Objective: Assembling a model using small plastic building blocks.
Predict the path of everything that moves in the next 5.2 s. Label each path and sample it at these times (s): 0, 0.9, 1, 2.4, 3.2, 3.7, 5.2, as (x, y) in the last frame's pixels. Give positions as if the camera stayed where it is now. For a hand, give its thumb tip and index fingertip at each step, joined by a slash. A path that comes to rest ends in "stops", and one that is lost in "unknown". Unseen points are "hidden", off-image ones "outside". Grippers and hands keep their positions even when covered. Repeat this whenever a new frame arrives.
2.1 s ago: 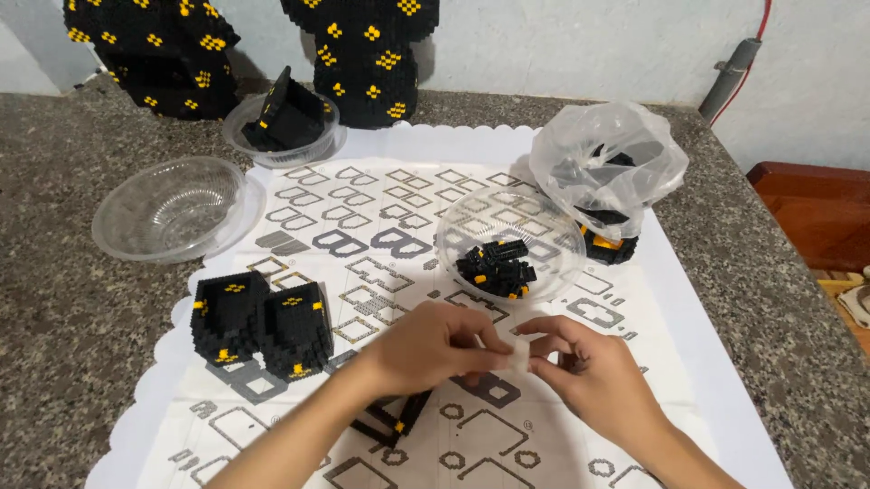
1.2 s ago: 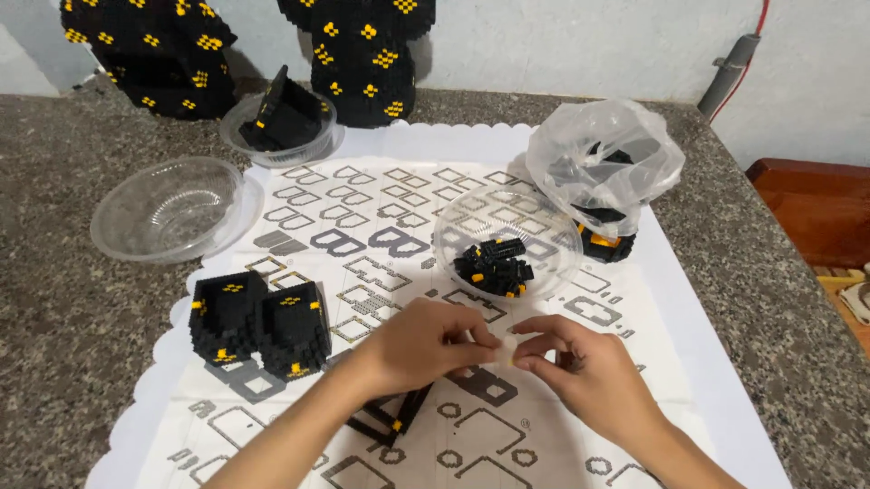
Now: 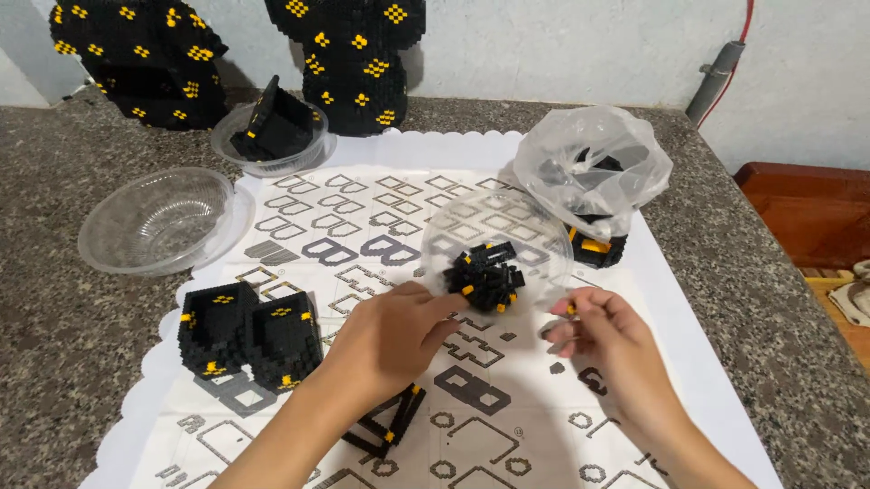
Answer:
clear plastic bowl of loose black and yellow bricks: (496, 255) (496, 285) (488, 288) (517, 274) (523, 270) stops
small black and yellow brick strip: (571, 310) hidden hidden hidden (568, 350) (543, 368) (506, 370)
left hand: (451, 325)/(464, 304) (496, 365)/(487, 357) (499, 353)/(501, 341) (499, 332)/(498, 327) (487, 356)/(505, 347) (488, 370)/(501, 368) (487, 369)/(497, 360)
right hand: (583, 304)/(564, 301) (550, 318)/(547, 360) (542, 326)/(539, 369) (574, 298)/(559, 346) (540, 354)/(520, 359) (554, 379)/(517, 350) (516, 375)/(511, 362)

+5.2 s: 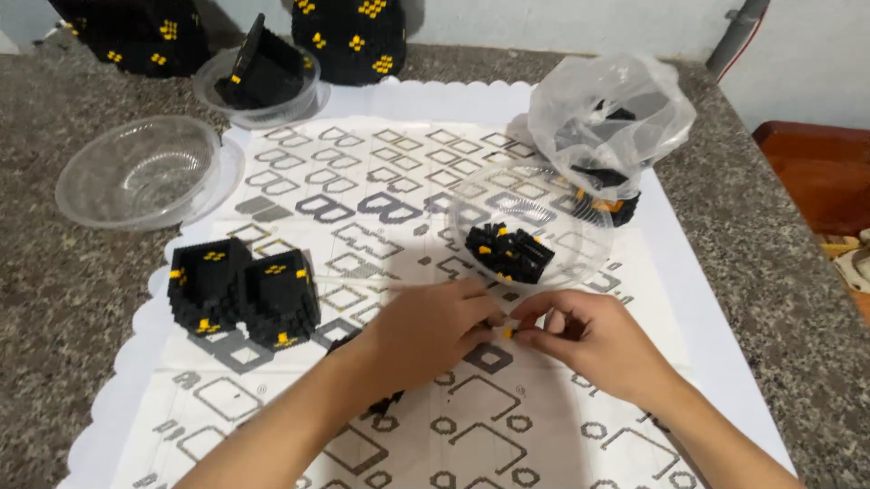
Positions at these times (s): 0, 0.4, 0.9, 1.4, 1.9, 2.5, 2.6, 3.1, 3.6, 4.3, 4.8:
left hand: (490, 330)/(500, 321) (500, 335)/(504, 331) (492, 331)/(497, 333) (493, 335)/(500, 334) (493, 336)/(497, 324) (498, 331)/(499, 334) (499, 333)/(501, 336) (495, 330)/(499, 335) (487, 330)/(492, 337) (469, 338)/(491, 335) (478, 336)/(491, 335)

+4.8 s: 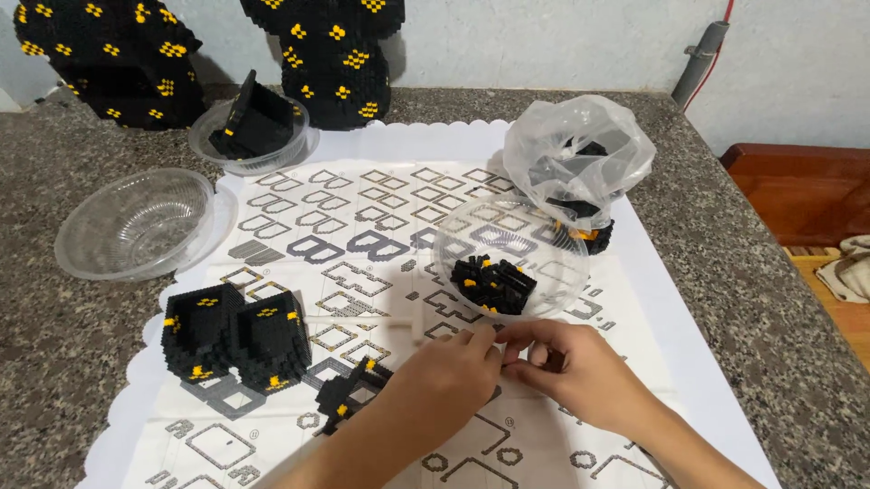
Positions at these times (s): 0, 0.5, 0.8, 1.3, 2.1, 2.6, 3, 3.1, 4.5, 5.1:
small white mallet with thin handle: (393, 323) (425, 326) (445, 327) (497, 362) (496, 353) (498, 359) (509, 358) (503, 362) hidden (450, 341)
left hand: (467, 367)/(479, 365) (396, 321)/(406, 342) (442, 330)/(430, 357) (486, 368)/(492, 368) (483, 357)/(498, 351) (502, 362)/(501, 369) (493, 367)/(491, 377) (499, 370)/(506, 363) (438, 345)/(427, 338) (439, 351)/(434, 356)

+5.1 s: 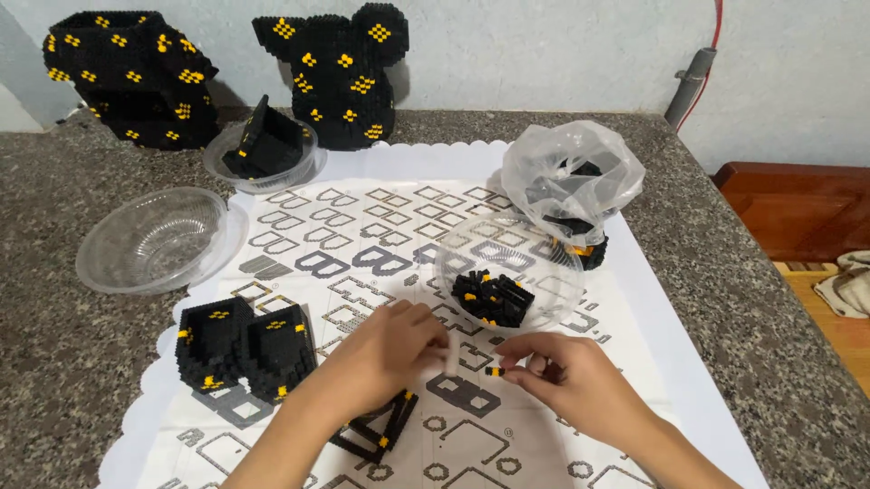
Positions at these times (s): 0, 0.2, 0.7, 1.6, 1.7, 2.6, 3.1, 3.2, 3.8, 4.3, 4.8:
small white mallet with thin handle: (451, 352) (465, 364) (493, 365) (502, 372) (488, 367) (444, 333) hidden hidden hidden hidden hidden
small black and yellow brick strip: (495, 371) (492, 372) hidden hidden hidden (488, 374) (488, 365) (489, 363) (499, 357) stops
left hand: (441, 362)/(436, 367) (459, 361)/(453, 360) (477, 369)/(487, 362) (487, 376)/(499, 381) (476, 372)/(486, 372) (432, 332)/(442, 337) (471, 355)/(476, 345) (485, 373)/(491, 350) (483, 357)/(490, 348) (489, 362)/(494, 348) (490, 361)/(490, 315)
right hand: (510, 373)/(498, 358) (508, 373)/(494, 354) (506, 374)/(497, 338) (514, 378)/(494, 335) (514, 378)/(495, 338) (499, 382)/(489, 367) (501, 371)/(500, 362) (503, 369)/(504, 360) (511, 367)/(513, 351) (504, 373)/(504, 351) (514, 364)/(507, 331)

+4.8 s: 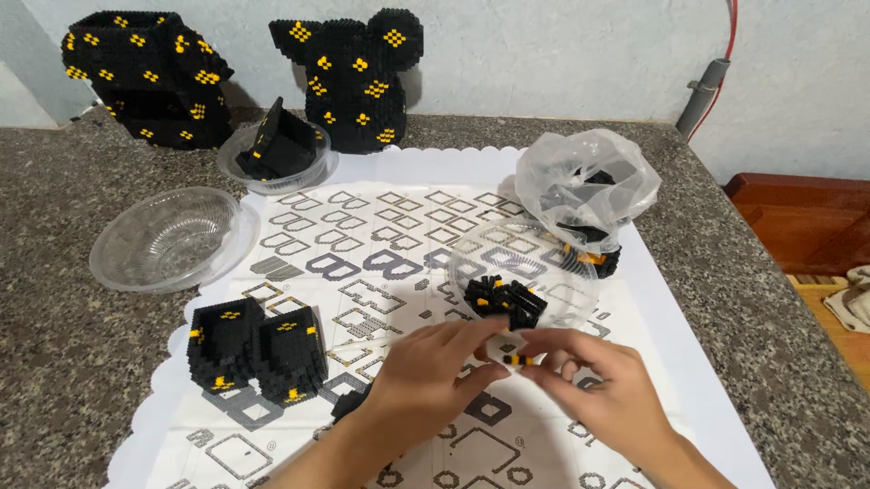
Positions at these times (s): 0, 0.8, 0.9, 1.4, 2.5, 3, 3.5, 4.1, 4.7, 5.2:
clear plastic bowl of loose black and yellow bricks: (522, 280) (511, 298) (510, 298) (503, 304) (498, 304) (497, 300) (510, 290) stops
small black and yellow brick strip: (517, 360) (583, 298) (578, 300) (570, 308) (563, 313) (563, 313) hidden hidden (514, 391) (516, 386)
left hand: (503, 368)/(503, 321) (496, 364)/(480, 367) (495, 362)/(480, 366) (490, 365)/(496, 350) (495, 354)/(500, 330) (492, 351)/(494, 353) (508, 342)/(520, 323) (536, 385)/(542, 358) (504, 345)/(510, 316) (513, 413)/(515, 397)
right hand: (527, 371)/(521, 338) (586, 310)/(584, 296) (584, 313)/(579, 298) (575, 320)/(569, 306) (569, 325)/(563, 312) (570, 324)/(561, 312) (586, 333)/(557, 329) (542, 371)/(533, 370) (509, 400)/(504, 390) (518, 397)/(506, 410)

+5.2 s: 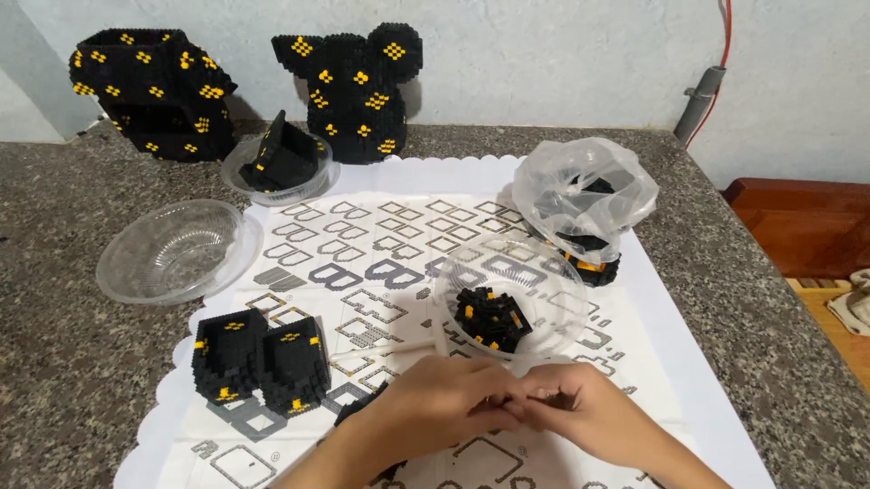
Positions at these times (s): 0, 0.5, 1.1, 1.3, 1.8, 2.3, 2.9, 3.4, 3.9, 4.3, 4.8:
small white mallet with thin handle: (411, 346) (411, 346) (411, 346) (411, 346) (411, 346) (411, 346) (411, 346) (411, 346) (411, 346) (411, 346) (441, 350)
left hand: (515, 422)/(516, 406) (484, 388)/(492, 387) (484, 396)/(487, 391) (484, 389)/(492, 390) (480, 388)/(495, 385) (497, 378)/(509, 373) (510, 386)/(515, 386) (508, 387)/(513, 386) (500, 388)/(520, 391) (502, 389)/(514, 392) (432, 346)/(438, 365)
right hand: (519, 406)/(508, 419) (523, 402)/(501, 377) (521, 408)/(512, 389) (525, 392)/(506, 385) (528, 381)/(514, 387) (533, 390)/(512, 390) (529, 391)/(514, 400) (529, 390)/(512, 397) (527, 392)/(512, 401) (527, 393)/(512, 398) (516, 392)/(508, 394)

